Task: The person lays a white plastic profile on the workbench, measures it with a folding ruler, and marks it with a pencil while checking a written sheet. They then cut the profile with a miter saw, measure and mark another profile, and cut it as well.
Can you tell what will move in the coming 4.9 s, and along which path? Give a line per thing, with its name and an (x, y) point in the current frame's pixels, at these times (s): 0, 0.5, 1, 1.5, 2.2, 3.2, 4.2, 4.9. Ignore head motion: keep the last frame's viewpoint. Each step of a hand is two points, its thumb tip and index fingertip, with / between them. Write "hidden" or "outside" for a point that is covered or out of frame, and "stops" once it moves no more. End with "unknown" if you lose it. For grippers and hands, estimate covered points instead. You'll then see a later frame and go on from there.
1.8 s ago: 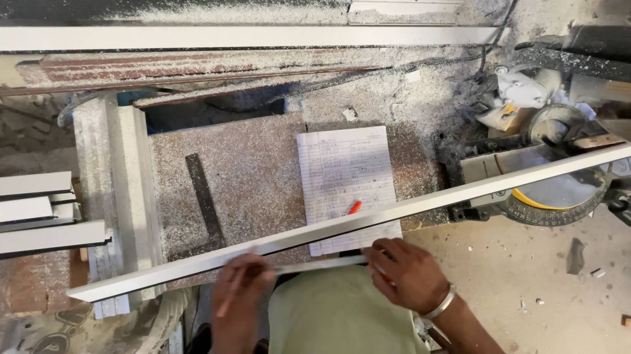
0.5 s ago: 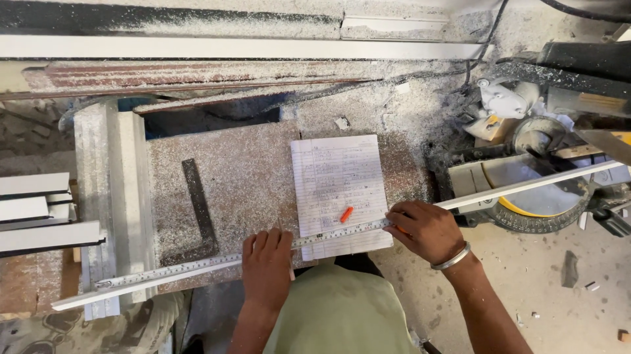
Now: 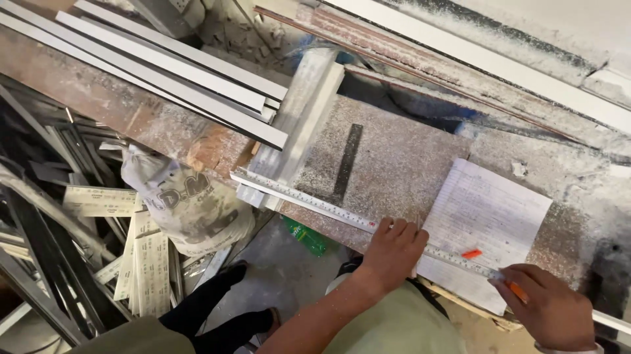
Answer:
long white plastic profile: (434, 258) (434, 257) (432, 256) (429, 253) (460, 265) (510, 290) (555, 305) (554, 305)
orange tape measure: (367, 225) (361, 223) (359, 223) (357, 222) (346, 229) (432, 262) (450, 260) (447, 264)
thin marking pencil: hidden hidden hidden hidden (401, 279) (410, 260) (533, 299) (536, 300)
left hand: (410, 251)/(420, 239) (407, 246)/(412, 237) (406, 244)/(410, 235) (404, 246)/(410, 234) (401, 252)/(413, 245) (411, 254)/(415, 250) (534, 303)/(539, 301) (541, 308)/(546, 304)
right hand: (495, 281)/(508, 277) (484, 280)/(496, 272) (479, 278)/(489, 266) (470, 276)/(481, 265) (513, 296)/(519, 287) (599, 339)/(613, 334) (605, 344)/(615, 338) (608, 341)/(618, 341)

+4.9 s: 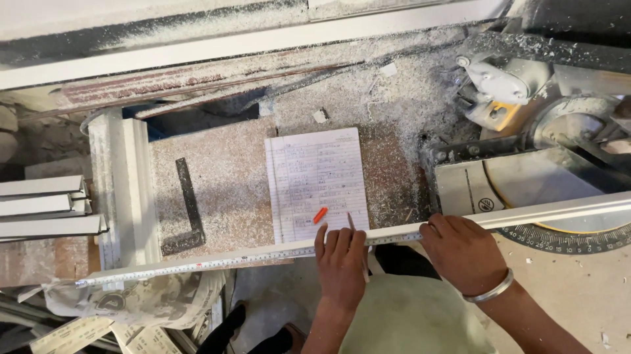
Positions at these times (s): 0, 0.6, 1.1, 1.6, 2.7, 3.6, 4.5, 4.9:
long white plastic profile: (375, 233) (352, 237) (351, 236) stops
thin marking pencil: (356, 239) (286, 309) (297, 325) (303, 311) (308, 315) (307, 312) (308, 305) (312, 313)
left hand: (365, 242)/(363, 238) (291, 269)/(267, 263) (294, 327)/(293, 338) (312, 301)/(311, 309) (316, 312)/(309, 318) (313, 311)/(311, 314) (307, 307)/(308, 299) (311, 310)/(310, 303)

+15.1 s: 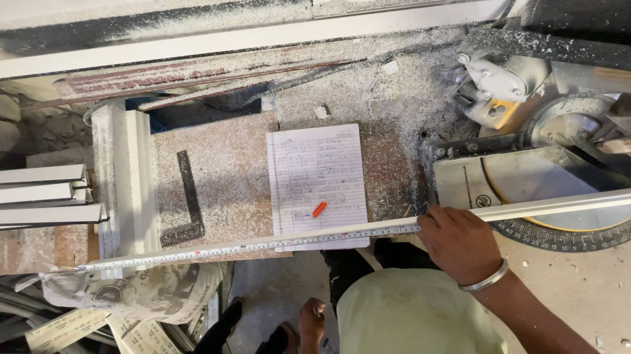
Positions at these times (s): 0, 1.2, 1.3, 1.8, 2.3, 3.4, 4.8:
thin marking pencil: (318, 311) (319, 309) (319, 308) (316, 304) (294, 281) (281, 262) (276, 263)
left hand: (315, 315)/(320, 307) (318, 314)/(320, 305) (317, 313)/(320, 304) (316, 306)/(318, 301) (304, 287)/(304, 289) (284, 267)/(292, 275) (281, 270)/(291, 278)

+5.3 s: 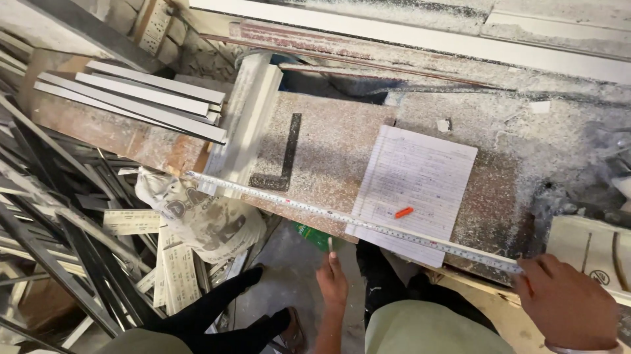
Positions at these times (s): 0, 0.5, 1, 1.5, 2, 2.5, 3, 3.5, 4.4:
long white plastic profile: (409, 233) (435, 240) (437, 242) (437, 242) (435, 241) (433, 242) (431, 239) (428, 241) (435, 241)
orange tape measure: (350, 220) (332, 218) (337, 220) (337, 219) (338, 219) (335, 220) stops
thin marking pencil: (330, 246) (337, 247) (334, 250) (323, 256) (333, 249) (345, 264) (341, 276) (335, 250) (336, 276)
left hand: (334, 252)/(337, 252) (336, 252)/(345, 265) (339, 255)/(348, 271) (324, 261)/(337, 268) (340, 255)/(346, 269) (346, 271)/(347, 276) (344, 282)/(350, 296) (335, 253)/(341, 265) (339, 284)/(344, 298)

